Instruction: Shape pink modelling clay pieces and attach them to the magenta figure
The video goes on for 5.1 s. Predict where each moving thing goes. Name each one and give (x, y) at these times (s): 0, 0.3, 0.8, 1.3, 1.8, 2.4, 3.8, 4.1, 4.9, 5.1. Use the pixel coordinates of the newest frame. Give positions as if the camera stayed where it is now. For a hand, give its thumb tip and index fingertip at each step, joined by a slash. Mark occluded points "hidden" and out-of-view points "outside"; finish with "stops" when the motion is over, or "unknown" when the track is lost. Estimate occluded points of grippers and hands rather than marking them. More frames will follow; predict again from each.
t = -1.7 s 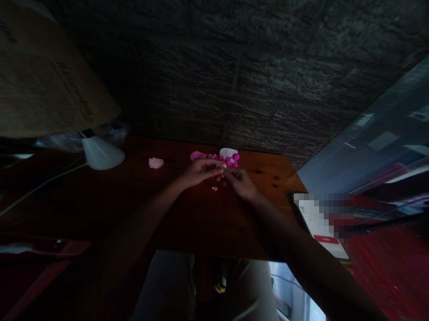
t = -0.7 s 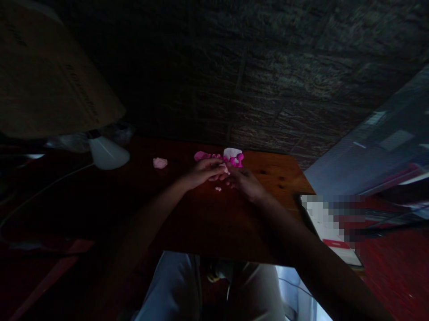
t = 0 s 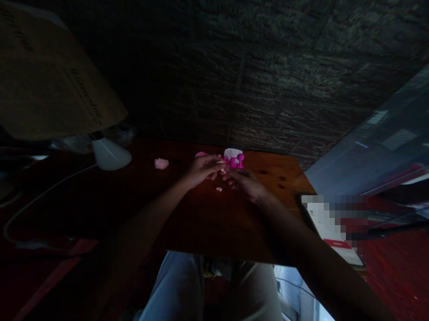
small pale pink clay piece: (223, 169) (222, 164) (223, 166) (224, 171) hidden hidden hidden hidden (222, 182) (222, 178)
larger pale pink clay lump: (162, 163) (162, 163) (162, 163) (162, 163) (171, 163) (182, 163) (199, 171) (197, 176) (207, 180) (206, 179)
tiny pink clay scraps: (219, 189) (219, 189) (219, 189) (219, 189) (222, 185) (224, 178) hidden hidden hidden hidden
left hand: (227, 164)/(225, 165) (224, 157)/(230, 166) (229, 169)/(226, 169) (230, 180)/(233, 167) (174, 146)/(169, 143) (182, 141)/(182, 155) (207, 157)/(207, 161) (208, 164)/(210, 163) (221, 186)/(222, 175) (222, 182)/(223, 178)
right hand: (222, 168)/(222, 174) (224, 168)/(223, 172) (224, 167)/(222, 170) (222, 171)/(220, 177) (214, 191)/(217, 191) (220, 174)/(221, 180) unknown

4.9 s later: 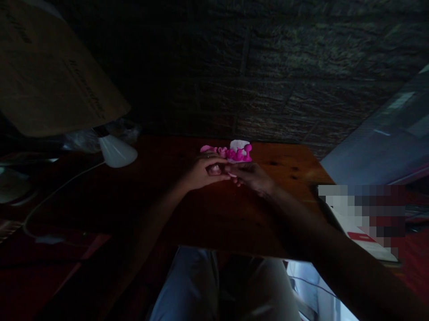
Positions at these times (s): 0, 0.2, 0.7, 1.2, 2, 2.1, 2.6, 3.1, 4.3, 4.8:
small pale pink clay piece: (230, 174) (230, 169) (231, 163) (231, 160) (228, 163) (228, 163) (229, 164) (229, 163) (225, 163) (224, 160)
left hand: (229, 179)/(230, 167) (230, 174)/(230, 170) (224, 166)/(226, 158) (230, 170)/(232, 161) (226, 163)/(228, 163) (227, 165)/(228, 166) (230, 172)/(234, 159) (231, 171)/(234, 159) (233, 169)/(234, 170) (229, 165)/(224, 172)
right hand: (224, 167)/(228, 175) (225, 167)/(226, 171) (229, 160)/(229, 168) (227, 160)/(228, 170) (228, 155)/(224, 174) (227, 156)/(224, 176) (224, 163)/(228, 177) (227, 162)/(222, 176) (231, 159)/(229, 178) (235, 156)/(235, 181)

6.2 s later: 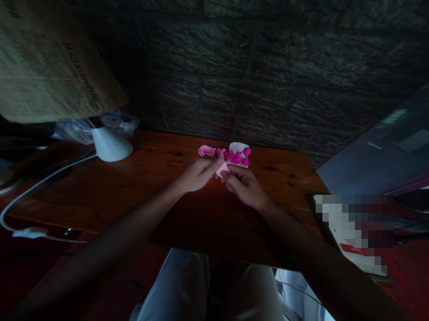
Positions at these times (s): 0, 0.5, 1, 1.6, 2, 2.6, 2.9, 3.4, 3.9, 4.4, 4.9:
small pale pink clay piece: (222, 169) (224, 169) (223, 177) (223, 174) (223, 173) (224, 170) (225, 171) (225, 167) (225, 164) (223, 168) (226, 161)
left hand: (224, 161)/(218, 179) (227, 166)/(224, 178) (226, 170)/(213, 180) (225, 166)/(215, 176) (225, 164)/(216, 175) (225, 166)/(222, 174) (224, 166)/(216, 177) (225, 170)/(222, 171) (227, 166)/(224, 168) (223, 168)/(226, 162) (226, 163)/(230, 158)
right hand: (220, 173)/(222, 184) (223, 171)/(223, 181) (221, 179)/(226, 187) (220, 174)/(222, 189) (226, 162)/(217, 183) (221, 171)/(217, 182) (219, 174)/(222, 187) (220, 174)/(222, 184) (220, 173)/(218, 183) (227, 170)/(219, 175) (224, 170)/(222, 168)

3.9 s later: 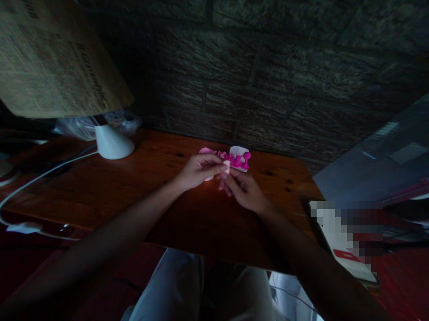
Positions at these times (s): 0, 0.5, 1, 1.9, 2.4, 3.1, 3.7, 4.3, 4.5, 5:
left hand: (228, 169)/(225, 170) (225, 170)/(227, 164) (227, 166)/(231, 161) (226, 165)/(229, 169) (227, 164)/(228, 169) (229, 167)/(230, 167) (229, 166)/(231, 163) (227, 166)/(231, 162) (227, 168)/(229, 166) (223, 158)/(227, 165)
right hand: (221, 175)/(218, 184) (228, 173)/(220, 176) (225, 172)/(223, 170) (223, 173)/(218, 181) (218, 177)/(217, 181) (222, 174)/(219, 181) (219, 174)/(219, 178) (223, 172)/(221, 183) (224, 173)/(219, 182) (223, 172)/(219, 180)

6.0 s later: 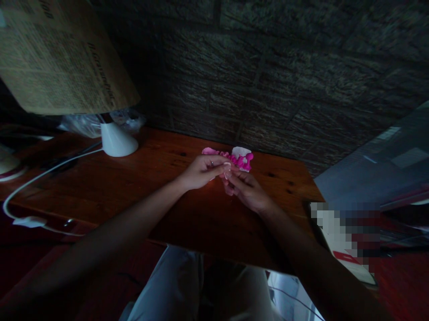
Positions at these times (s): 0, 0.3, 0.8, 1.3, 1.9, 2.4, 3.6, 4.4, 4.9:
small pale pink clay piece: (227, 169) (227, 168) (226, 168) (226, 168) (225, 166) (225, 167) (224, 164) (225, 160) (228, 161)
right hand: (226, 173)/(223, 182) (229, 172)/(225, 177) (230, 171)/(224, 177) (229, 170)/(221, 183) (228, 170)/(220, 175) (229, 169)/(220, 178) (228, 170)/(222, 175) (226, 171)/(221, 169) (225, 172)/(225, 169)

